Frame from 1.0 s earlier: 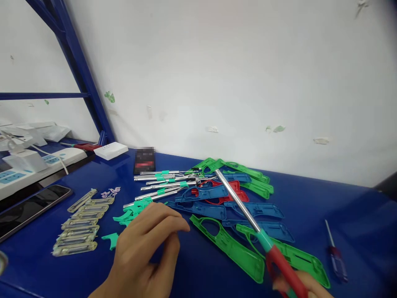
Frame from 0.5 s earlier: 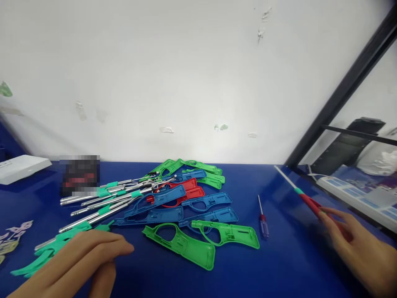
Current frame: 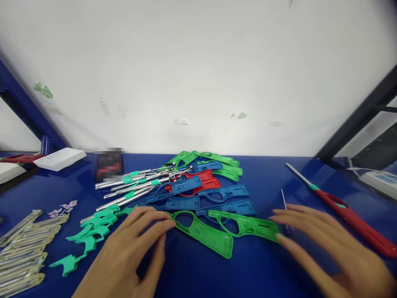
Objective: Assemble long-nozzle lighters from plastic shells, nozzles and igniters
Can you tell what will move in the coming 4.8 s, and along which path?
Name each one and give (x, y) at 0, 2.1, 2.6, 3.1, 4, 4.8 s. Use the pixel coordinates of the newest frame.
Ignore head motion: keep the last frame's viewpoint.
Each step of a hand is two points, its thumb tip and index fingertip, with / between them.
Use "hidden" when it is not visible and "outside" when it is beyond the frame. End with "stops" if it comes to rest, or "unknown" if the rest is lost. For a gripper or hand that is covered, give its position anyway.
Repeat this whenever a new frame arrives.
green plastic shell half: (203, 233) (208, 253) (210, 253) (217, 253) (213, 249) (195, 232)
green plastic shell half: (246, 224) hidden hidden hidden (243, 225) (254, 248)
left hand: (163, 235)/(176, 228) (193, 251)/(192, 253) (197, 255)/(199, 244) (189, 260)/(201, 238) (176, 257)/(184, 212) (164, 235)/(176, 217)

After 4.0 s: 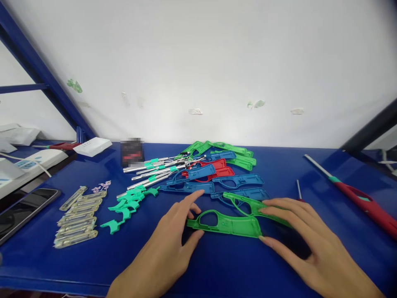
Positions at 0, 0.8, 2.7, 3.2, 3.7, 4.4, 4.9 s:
green plastic shell half: (227, 224) (211, 211) (215, 213) stops
green plastic shell half: (256, 207) (266, 226) hidden hidden (245, 242) (249, 243) (242, 244)
metal nozzle with teal collar and wires: hidden hidden (170, 163) (169, 158) (182, 182) (217, 230) (199, 234)
left hand: (194, 228)/(201, 193) (184, 211)/(193, 197) (168, 173)/(165, 163) (162, 161)/(159, 159) (170, 186)/(174, 184) (207, 234)/(211, 232) (190, 234)/(193, 236)
right hand: (264, 234)/(262, 211) (273, 239)/(265, 227) unknown

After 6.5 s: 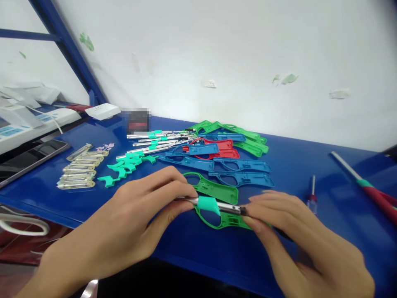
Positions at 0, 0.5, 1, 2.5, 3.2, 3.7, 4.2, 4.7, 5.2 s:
metal nozzle with teal collar and wires: (208, 204) (211, 207) (212, 208) (210, 205) (211, 204) (206, 204) (189, 201) (177, 203) (182, 203)
left hand: (187, 198)/(199, 200) (185, 202)/(197, 207) (183, 202)/(198, 207) (184, 202)/(200, 206) (182, 201)/(200, 203) (183, 199)/(197, 201) (179, 194)/(181, 200) (171, 198)/(171, 201) (190, 206)/(195, 206)
right hand: (251, 216)/(246, 217) (253, 220)/(250, 227) (254, 217)/(250, 222) (249, 219)/(235, 206) (249, 223)/(239, 210) (246, 217)/(242, 200) (233, 221)/(225, 208) (232, 223)/(220, 207) (232, 224)/(221, 207)

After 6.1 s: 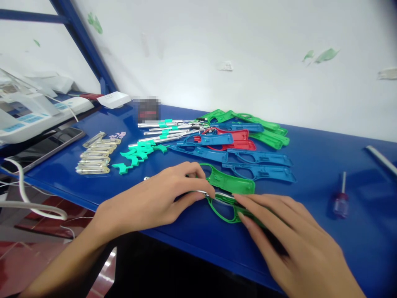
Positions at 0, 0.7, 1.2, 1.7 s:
left hand: (205, 194)/(216, 200) (203, 193)/(215, 201) (202, 193)/(206, 199) (202, 195)/(214, 204)

